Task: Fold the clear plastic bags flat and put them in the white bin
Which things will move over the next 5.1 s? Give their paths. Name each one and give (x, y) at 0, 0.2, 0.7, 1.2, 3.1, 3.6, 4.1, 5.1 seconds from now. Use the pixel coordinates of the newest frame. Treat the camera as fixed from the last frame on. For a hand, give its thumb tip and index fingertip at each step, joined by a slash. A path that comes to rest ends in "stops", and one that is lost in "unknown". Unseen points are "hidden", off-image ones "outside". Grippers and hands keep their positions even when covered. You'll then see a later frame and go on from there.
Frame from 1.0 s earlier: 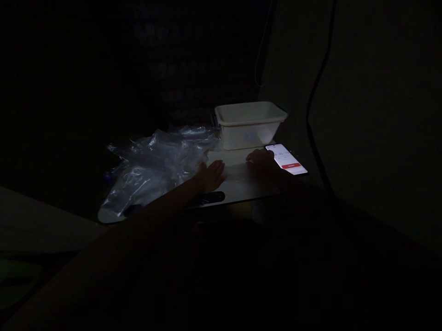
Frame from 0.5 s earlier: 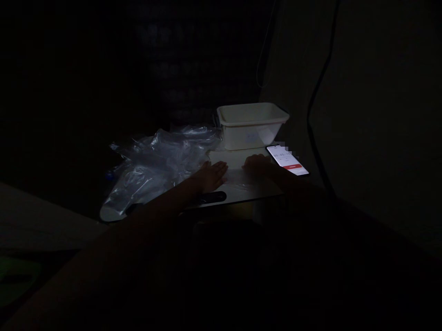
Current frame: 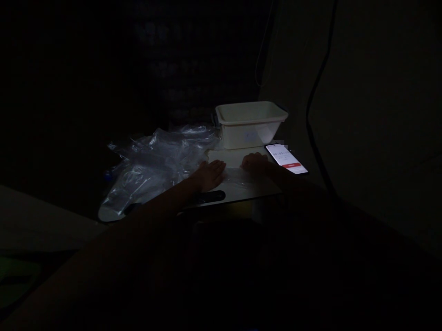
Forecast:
clear plastic bag: (234, 174) (234, 171) (231, 172) (231, 158) (237, 158) (236, 164) (235, 165) (231, 172)
left hand: (225, 175)/(226, 165) (225, 166)/(227, 164) (228, 167)/(228, 171) (227, 160)/(226, 160) stops
right hand: (242, 167)/(243, 167) (240, 162)/(240, 164) (237, 156)/(236, 155) (245, 150)/(240, 154) (244, 166)/(240, 168) unknown

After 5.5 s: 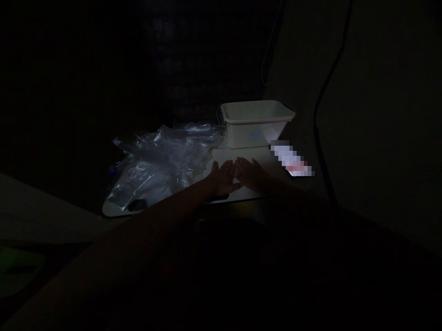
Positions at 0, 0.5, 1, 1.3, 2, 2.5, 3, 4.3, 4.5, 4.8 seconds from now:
clear plastic bag: (235, 173) (235, 174) (235, 174) (235, 174) (242, 169) (238, 167) (238, 153) hidden hidden (281, 116)
white plastic bin: (257, 123) (257, 123) (257, 123) (257, 123) (257, 123) (257, 123) (257, 123) (254, 120) (255, 118) (256, 114)
right hand: (237, 175)/(234, 164) (236, 175)/(234, 165) (236, 175)/(234, 165) (236, 175)/(234, 164) (250, 157)/(246, 160) (246, 160)/(244, 163) (244, 154)/(243, 156) unknown

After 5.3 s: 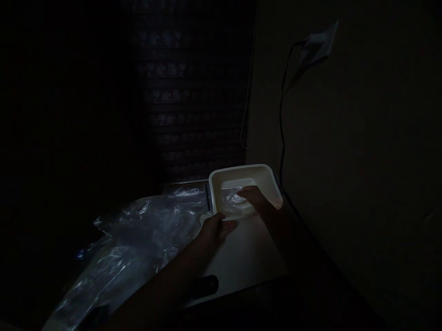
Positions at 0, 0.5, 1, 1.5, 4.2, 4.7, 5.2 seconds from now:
clear plastic bag: (235, 198) (233, 204) (230, 208) (235, 207) hidden hidden hidden
white plastic bin: (244, 191) (246, 191) (247, 192) (247, 193) (246, 192) (233, 188) (237, 187)
left hand: (225, 217)/(228, 216) (227, 219)/(230, 218) (228, 219)/(231, 218) (228, 221)/(230, 220) (229, 219)/(231, 219) (221, 198)/(223, 200) (210, 186)/(218, 191)
right hand: (236, 193)/(241, 197) (237, 203)/(238, 197) (226, 215)/(224, 218) (238, 196)/(234, 196) unknown

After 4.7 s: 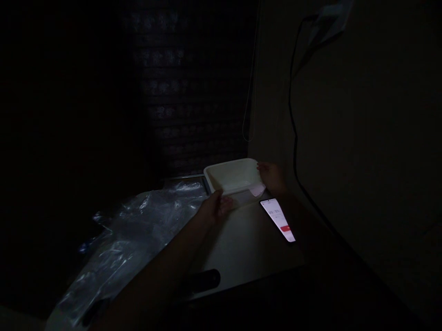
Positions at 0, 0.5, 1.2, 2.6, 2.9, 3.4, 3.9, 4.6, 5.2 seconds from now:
clear plastic bag: hidden hidden (183, 248) (195, 237) (205, 231) (210, 228) (222, 218) (227, 221) (224, 223)
left hand: (222, 192)/(223, 195) (211, 180)/(218, 185) (189, 227)/(187, 227) (198, 215)/(200, 214) (200, 214)/(203, 209) (206, 218)/(213, 214) (211, 210)/(214, 206) (219, 211)/(218, 216) (205, 203)/(204, 216)

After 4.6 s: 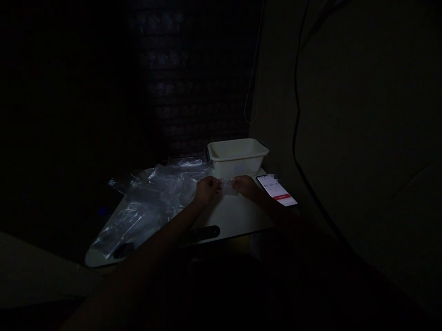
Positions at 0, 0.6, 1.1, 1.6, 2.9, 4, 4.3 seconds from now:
clear plastic bag: (227, 190) (224, 191) (224, 198) (224, 198) (223, 202) (227, 201) (229, 202)
left hand: (219, 182)/(219, 186) (207, 174)/(206, 185) (211, 189)/(211, 189) unknown
right hand: (233, 184)/(232, 189) (239, 178)/(236, 183) (235, 197)/(232, 183) (237, 187)/(236, 191) (236, 189)/(235, 178) (241, 184)/(236, 179) (242, 197)/(242, 194)

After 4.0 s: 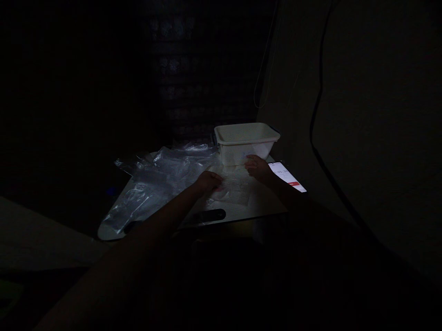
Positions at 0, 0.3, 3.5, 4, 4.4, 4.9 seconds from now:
clear plastic bag: (232, 186) (235, 187) (239, 180) (243, 186) stops
left hand: (221, 184)/(223, 180) (225, 190)/(226, 185) (258, 211)/(259, 197) (238, 187)/(238, 179) (240, 194)/(239, 184) (237, 191)/(236, 182)
right hand: (247, 169)/(242, 164) (248, 183)/(248, 180) (251, 165)/(254, 155) (255, 173)/(251, 173) (251, 190)/(252, 184) (251, 183)/(250, 184)

